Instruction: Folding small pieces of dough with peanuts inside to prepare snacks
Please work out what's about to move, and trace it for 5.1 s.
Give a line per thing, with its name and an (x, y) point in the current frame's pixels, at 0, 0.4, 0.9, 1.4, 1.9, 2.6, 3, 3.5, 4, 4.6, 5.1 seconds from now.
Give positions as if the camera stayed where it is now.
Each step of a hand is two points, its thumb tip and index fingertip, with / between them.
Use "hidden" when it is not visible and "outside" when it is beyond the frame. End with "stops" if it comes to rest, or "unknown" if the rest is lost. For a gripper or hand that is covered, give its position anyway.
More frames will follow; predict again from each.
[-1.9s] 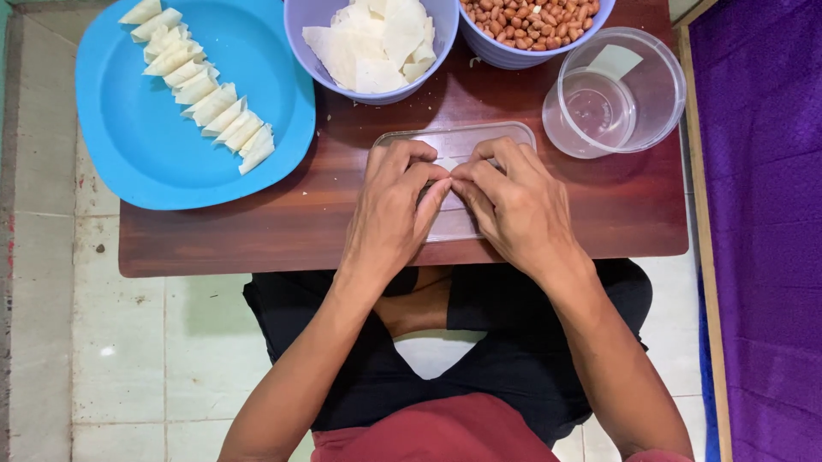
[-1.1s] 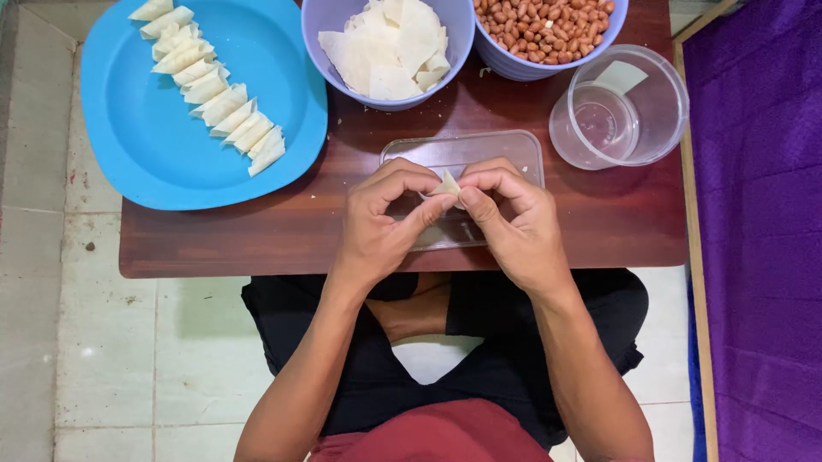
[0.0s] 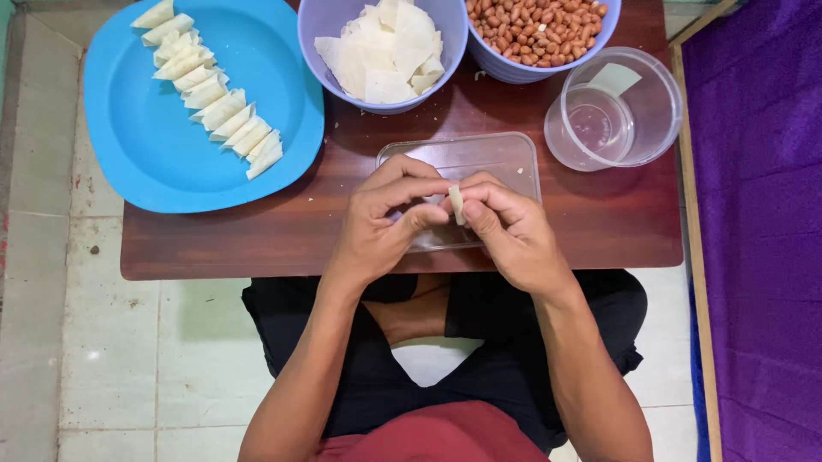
small rolled dough wrapper: (456, 203) (446, 185) (540, 142) (540, 147) (545, 154) (547, 148) (512, 172) (323, 196) (169, 101) (185, 79) (185, 78)
left hand: (454, 210)/(455, 186) (453, 197)/(455, 186) (554, 159)/(546, 156) (547, 157)/(523, 108) (553, 161)/(527, 109) (560, 167)/(531, 110) (535, 194)/(501, 125) (312, 205)/(286, 164) (164, 130)/(137, 81) (178, 88)/(142, 34) (159, 82)/(126, 32)
right hand: (464, 201)/(451, 220) (475, 192)/(455, 181) (649, 118)/(596, 135) (720, 173)/(694, 92) (616, 188)/(564, 155) (621, 197)/(619, 160) (546, 201)/(561, 163) (338, 213)/(337, 173) (218, 123)/(195, 98) (178, 68)/(162, 53) (182, 72)/(168, 59)

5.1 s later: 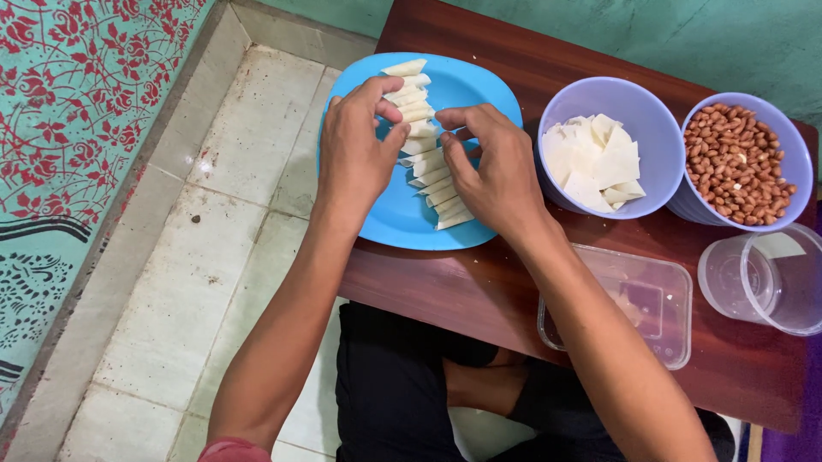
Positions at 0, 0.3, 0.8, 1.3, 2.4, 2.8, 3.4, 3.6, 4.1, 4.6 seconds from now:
small square dough wrapper: hidden hidden hidden hidden (563, 163) (604, 136) (676, 128) (672, 138) hidden hidden
left hand: (402, 128)/(403, 85) (387, 114)/(389, 79) (397, 132)/(401, 98) (398, 131)/(393, 89) (555, 149)/(566, 119) (596, 153)/(618, 122) (582, 157)/(612, 133) (594, 153)/(603, 131) (564, 159)/(568, 159) (552, 130)/(573, 128)
right hand: (447, 135)/(437, 120) (465, 150)/(449, 137) (441, 133)/(423, 116) (436, 130)/(420, 110) (583, 157)/(580, 154) (625, 143)/(617, 132) (713, 120)/(684, 114) (709, 140)/(685, 129) (617, 156)/(594, 144) (623, 172)/(605, 169)

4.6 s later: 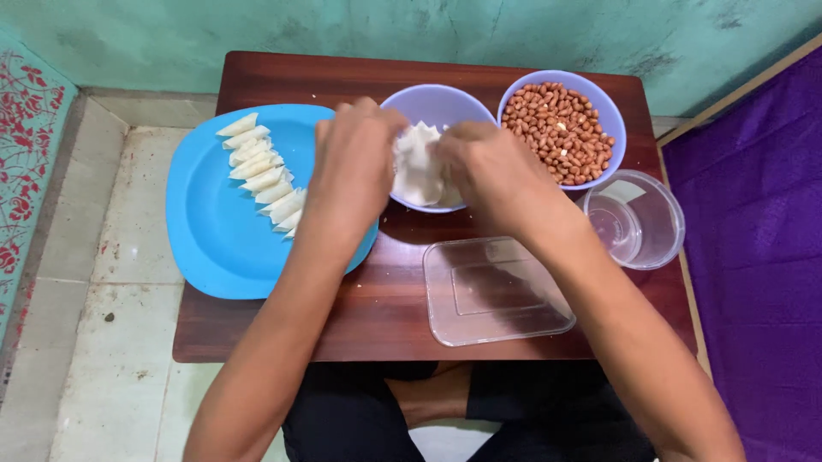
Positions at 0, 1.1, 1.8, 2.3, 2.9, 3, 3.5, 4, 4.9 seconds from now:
small square dough wrapper: hidden (469, 134) (498, 188) (523, 278) (514, 282) (506, 277) (503, 268) (509, 264) (509, 263)
left hand: (385, 145)/(403, 139) (417, 145)/(419, 147) (485, 191)/(488, 196) (515, 266)/(498, 298) (509, 263)/(512, 279) (506, 257)/(509, 272) (517, 270)/(511, 274) (515, 267)/(511, 273) (512, 266)/(510, 242)
right hand: (454, 166)/(440, 167) (482, 135)/(478, 120) (520, 180)/(502, 200) (539, 267)/(523, 281) (532, 269)/(521, 286) (520, 270)/(517, 274) (530, 272)/(534, 268) (536, 269)/(530, 268) (518, 275)/(513, 268)

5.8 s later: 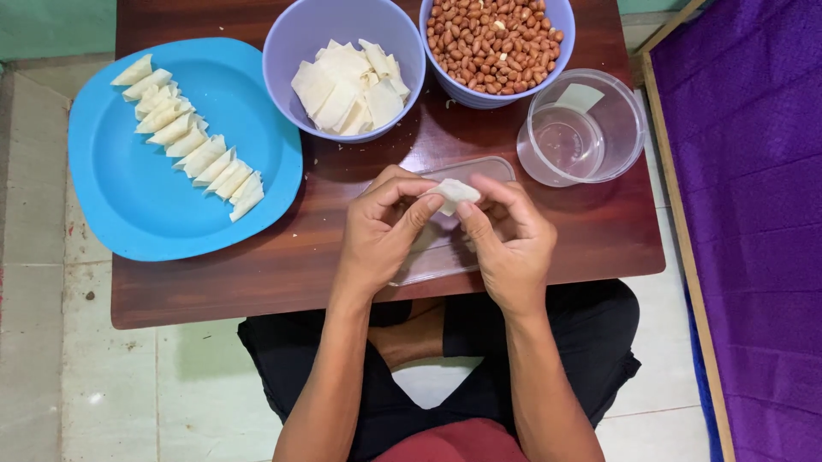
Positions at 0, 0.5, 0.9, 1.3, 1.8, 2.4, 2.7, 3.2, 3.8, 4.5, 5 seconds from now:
small square dough wrapper: (453, 194) (449, 205) (441, 212) (426, 205) (444, 220) (447, 222) (445, 219) (451, 220) (456, 214) (458, 234) (454, 235)
left hand: (442, 197)/(443, 181) (441, 198)/(443, 197) (448, 202)/(451, 197) (452, 209)/(447, 203) (464, 221)/(454, 226) (466, 225)/(459, 229) (464, 222)/(458, 225) (460, 220)/(461, 215) (456, 210)/(453, 189) (460, 235)/(457, 236) (457, 239)/(454, 244)
right hand: (463, 204)/(474, 177) (466, 200)/(467, 197) (469, 198)/(461, 199) (453, 206)/(452, 200) (467, 222)/(469, 224) (470, 224)/(470, 226) (469, 224)/(468, 225) (471, 221)/(464, 214) (470, 217)/(475, 213) (470, 216)/(469, 219) (470, 216)/(466, 229)

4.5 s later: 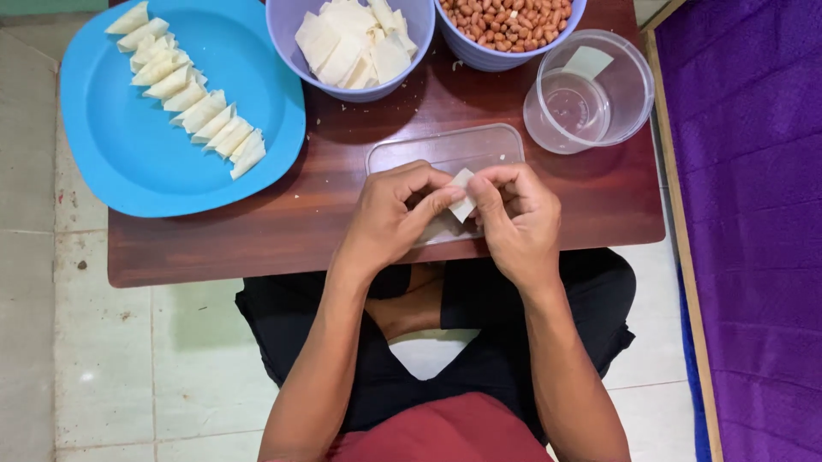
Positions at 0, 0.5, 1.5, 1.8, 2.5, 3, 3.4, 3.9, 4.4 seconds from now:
small square dough wrapper: (462, 194) (458, 195) (446, 186) (452, 182) (452, 182) (452, 182) (454, 191) (455, 182) (453, 182)
left hand: (466, 191)/(463, 194) (463, 195)/(459, 202) (420, 157)/(425, 150) (483, 65)/(495, 42) outside outside (455, 222)/(455, 202) (454, 211)/(452, 206) (450, 208)/(448, 203)
right hand: (476, 175)/(474, 180) (476, 175)/(471, 189) (463, 179)/(465, 180) (536, 96)/(533, 86) (507, 23)/(498, 30) (486, 87)/(497, 76) (473, 205)/(464, 201) (464, 209)/(457, 202) (463, 207)/(458, 201)

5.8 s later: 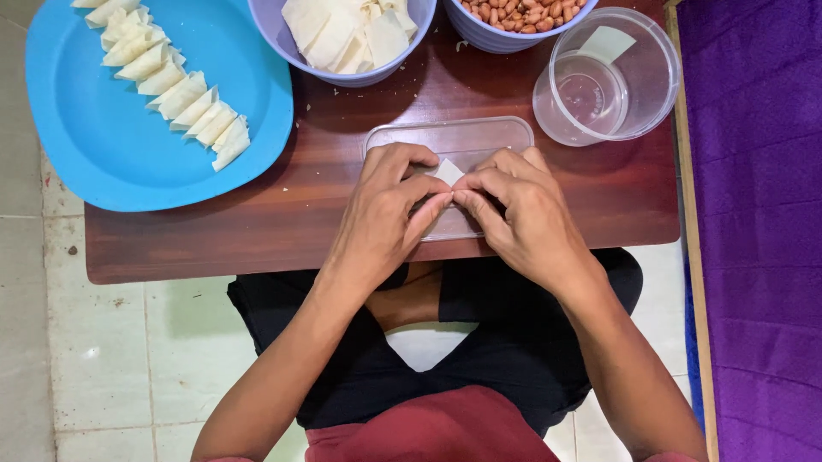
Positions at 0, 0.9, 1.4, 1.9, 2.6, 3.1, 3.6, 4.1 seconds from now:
small square dough wrapper: (446, 173) (444, 164) (440, 163) (437, 162) (435, 161) (456, 175) (492, 169) (549, 133)
left hand: (452, 197)/(446, 194) (446, 186)/(442, 181) (444, 181)/(439, 178) (442, 178)/(438, 173) (437, 174)/(432, 170) (452, 184)/(459, 159) (502, 180)/(498, 166) (560, 134)/(552, 144)
right hand: (457, 195)/(459, 193) (456, 181)/(455, 180) (455, 173)/(459, 174) (451, 173)/(452, 176) (448, 170)/(448, 168) (464, 174)/(454, 183) (515, 173)/(495, 178) (662, 85)/(642, 96)

